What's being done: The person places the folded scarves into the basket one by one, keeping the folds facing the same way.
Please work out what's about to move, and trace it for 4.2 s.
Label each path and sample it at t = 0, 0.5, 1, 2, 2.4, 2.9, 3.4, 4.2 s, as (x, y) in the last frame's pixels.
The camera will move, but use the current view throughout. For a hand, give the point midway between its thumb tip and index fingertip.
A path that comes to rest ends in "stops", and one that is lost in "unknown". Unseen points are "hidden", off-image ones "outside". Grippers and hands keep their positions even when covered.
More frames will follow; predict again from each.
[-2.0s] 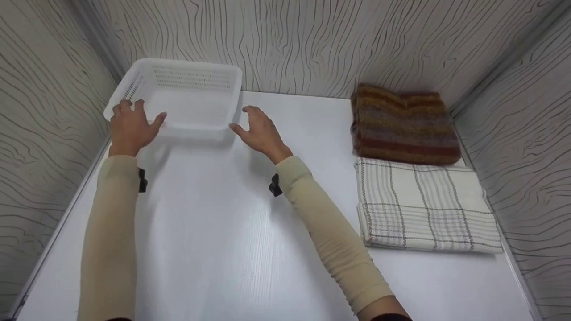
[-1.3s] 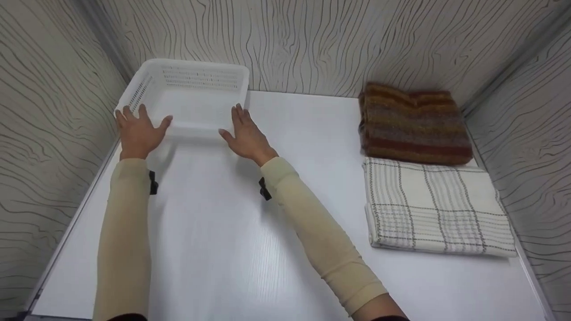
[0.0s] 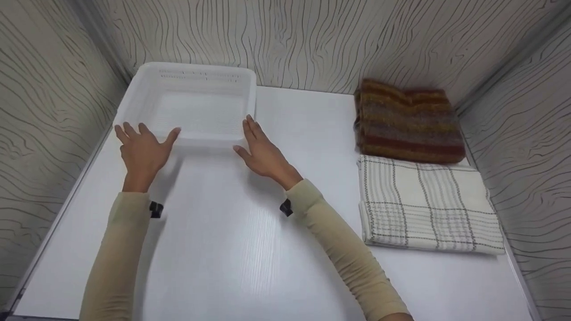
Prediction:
white plastic basket: (190, 103) (194, 108) (194, 107) (208, 108) (217, 109) (230, 110) (234, 109) (249, 106)
left hand: (166, 135) (168, 141) (144, 123) (154, 124) (164, 126) (176, 129) (179, 119) (198, 117)
right hand: (247, 141) (250, 147) (246, 129) (268, 127) (278, 128) (289, 127) (296, 125) (312, 124)

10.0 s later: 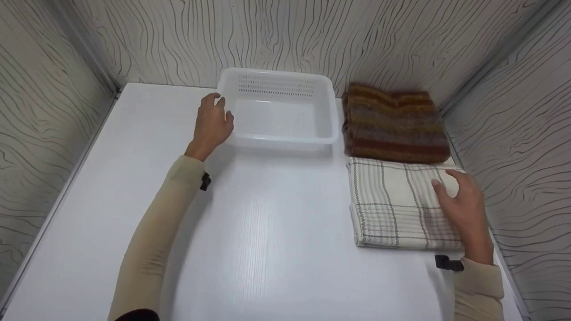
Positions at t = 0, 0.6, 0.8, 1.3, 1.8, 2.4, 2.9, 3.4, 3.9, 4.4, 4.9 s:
folded white plaid scarf: (414, 203) (414, 203) (412, 204) (411, 203) (405, 203) (396, 204) (385, 203) (375, 203) (367, 203) (369, 203) (357, 202)
right hand: (447, 183) (469, 201) (467, 203) (463, 203) (457, 202) (446, 203) (436, 202) (426, 201) (419, 201) (428, 203) (413, 204)

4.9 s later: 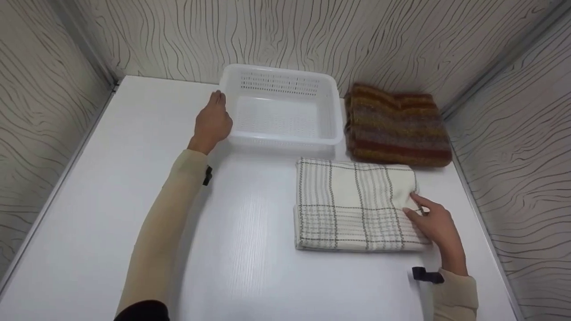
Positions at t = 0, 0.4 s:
folded white plaid scarf: (359, 204) (345, 204)
right hand: (414, 208) (400, 208)

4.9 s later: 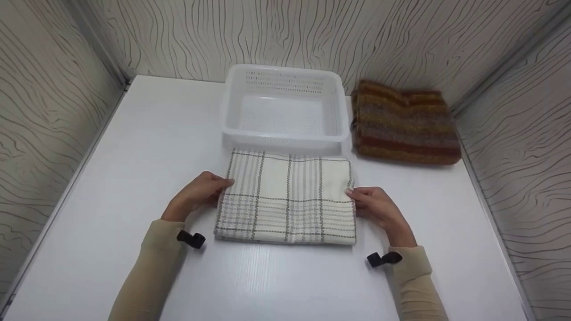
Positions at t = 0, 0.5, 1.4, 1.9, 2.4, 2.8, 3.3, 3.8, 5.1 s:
folded white plaid scarf: (288, 197) (287, 197) (287, 197) (287, 197) (288, 196) (288, 196) (288, 195) (288, 195) (292, 185)
left hand: (242, 195) (242, 196) (238, 194) (237, 192) (235, 189) (236, 188) (235, 187) (235, 188) (233, 173)
right hand: (350, 202) (348, 203) (351, 203) (353, 204) (353, 203) (354, 202) (353, 202) (353, 200) (360, 187)

